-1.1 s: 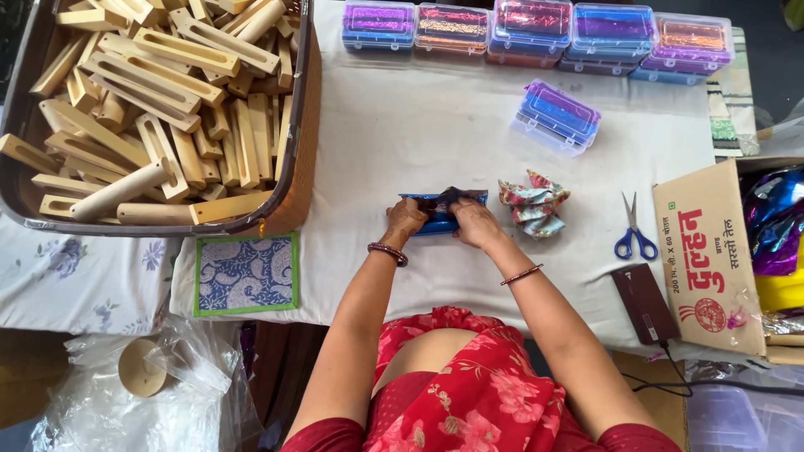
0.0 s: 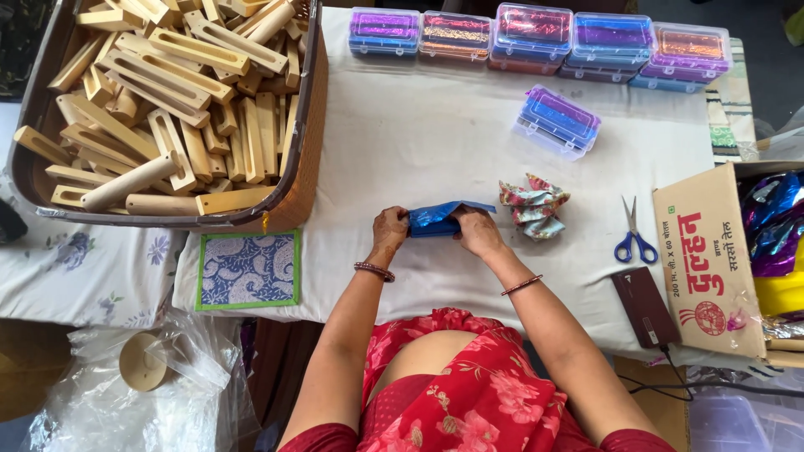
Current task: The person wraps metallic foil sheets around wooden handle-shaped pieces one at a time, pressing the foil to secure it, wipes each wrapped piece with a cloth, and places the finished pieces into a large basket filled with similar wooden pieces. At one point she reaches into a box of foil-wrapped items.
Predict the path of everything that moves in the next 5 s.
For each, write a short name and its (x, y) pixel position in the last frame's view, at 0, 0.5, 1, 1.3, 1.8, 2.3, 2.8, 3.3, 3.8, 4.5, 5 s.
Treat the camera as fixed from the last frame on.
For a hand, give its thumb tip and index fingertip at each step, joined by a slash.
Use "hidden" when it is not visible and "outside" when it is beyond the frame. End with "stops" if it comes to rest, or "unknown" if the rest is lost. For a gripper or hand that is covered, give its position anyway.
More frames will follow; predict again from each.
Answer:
blue metallic foil sheet: (436, 218) (449, 216) (445, 217) (436, 220) (435, 223) (449, 219) (450, 220) (449, 215) stops
left hand: (407, 214)/(409, 214) (446, 238)/(446, 221) (439, 236)/(435, 221) (422, 224)/(414, 218) (405, 225)/(404, 223) (442, 235)/(446, 216) (441, 240)/(441, 226) (440, 232)/(439, 217) (439, 223)/(435, 213) (440, 218)/(432, 211) (440, 225)/(435, 209)
right hand: (457, 235)/(449, 214) (457, 238)/(452, 215) (457, 242)/(450, 220) (456, 243)/(450, 220) (456, 243)/(449, 219) (457, 243)/(449, 218) (468, 241)/(461, 221) (472, 233)/(458, 214) (469, 230)/(464, 209) stops

